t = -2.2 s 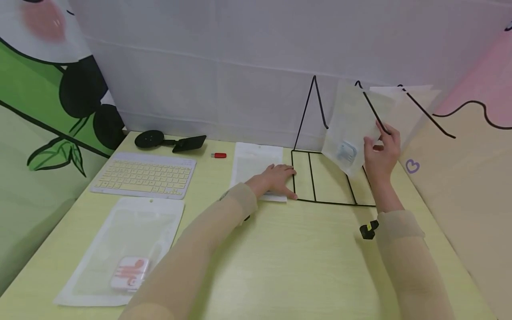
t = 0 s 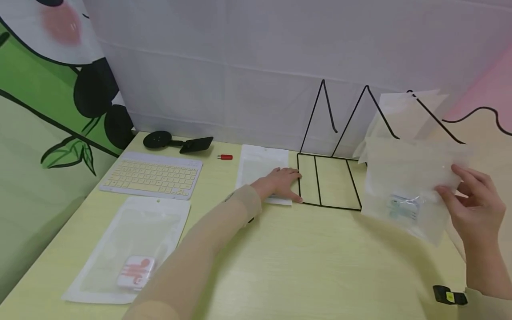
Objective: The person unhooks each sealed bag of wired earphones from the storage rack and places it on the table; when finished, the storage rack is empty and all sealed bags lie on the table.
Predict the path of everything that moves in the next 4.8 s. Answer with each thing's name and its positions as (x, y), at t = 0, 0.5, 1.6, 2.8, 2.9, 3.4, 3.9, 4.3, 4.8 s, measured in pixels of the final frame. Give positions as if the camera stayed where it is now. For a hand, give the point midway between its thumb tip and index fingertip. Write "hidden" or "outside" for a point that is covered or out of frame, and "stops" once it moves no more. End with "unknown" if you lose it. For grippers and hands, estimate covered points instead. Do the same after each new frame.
sealed bag with blue earphones: (412, 188) (395, 218) (340, 269) (295, 278) (291, 275) (278, 271) stops
right hand: (434, 177) (414, 203) (351, 248) (303, 260) (300, 259) (290, 254) (295, 238) (321, 204) (366, 162)

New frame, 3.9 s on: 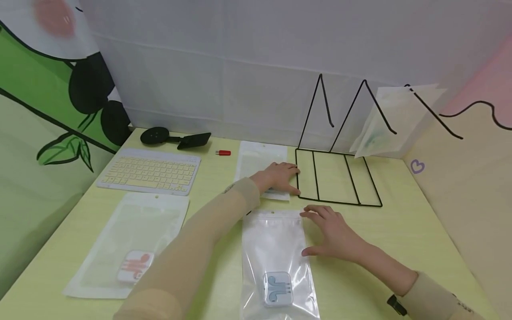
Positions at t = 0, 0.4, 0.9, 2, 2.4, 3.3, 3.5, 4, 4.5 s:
sealed bag with teal earphones: (393, 122) (393, 122) (393, 122) (393, 122) (398, 122) (397, 125) (401, 128) (399, 128) (404, 131)
right hand: (293, 233) (319, 199) (364, 157) (424, 101) (423, 97) (410, 119) (405, 125) (408, 138) (412, 141)

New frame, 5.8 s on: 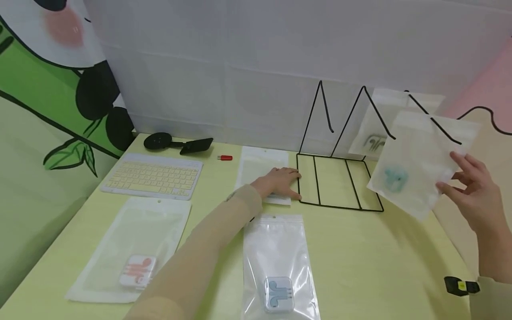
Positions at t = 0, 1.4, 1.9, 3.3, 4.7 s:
sealed bag with teal earphones: (422, 163) (448, 214) (411, 221) (357, 254) (350, 262)
right hand: (436, 170) (471, 213) (438, 220) (369, 233) (355, 242)

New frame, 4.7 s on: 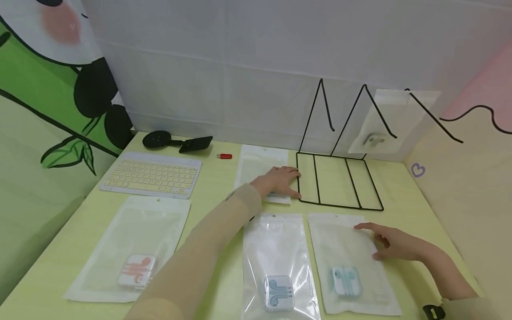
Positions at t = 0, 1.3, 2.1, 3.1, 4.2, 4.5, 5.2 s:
sealed bag with black earphones: (394, 123) (394, 123) (398, 124) (397, 132) (411, 149) (415, 156) (434, 174)
right hand: (354, 241) (411, 113) (404, 123) (398, 137) (419, 146) (425, 152) (446, 170)

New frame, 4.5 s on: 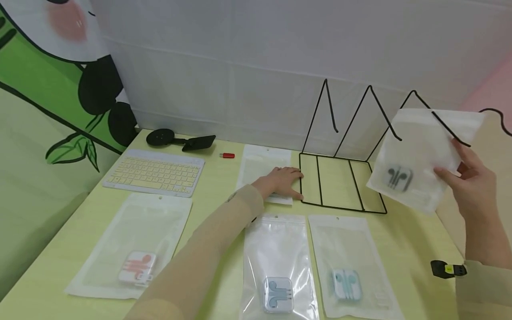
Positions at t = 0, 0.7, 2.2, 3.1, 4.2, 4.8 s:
sealed bag with black earphones: (423, 158) (443, 178) (460, 239) (436, 266) (420, 267) (420, 266)
right hand: (434, 154) (456, 174) (476, 224) (442, 244) (420, 245) (419, 249)

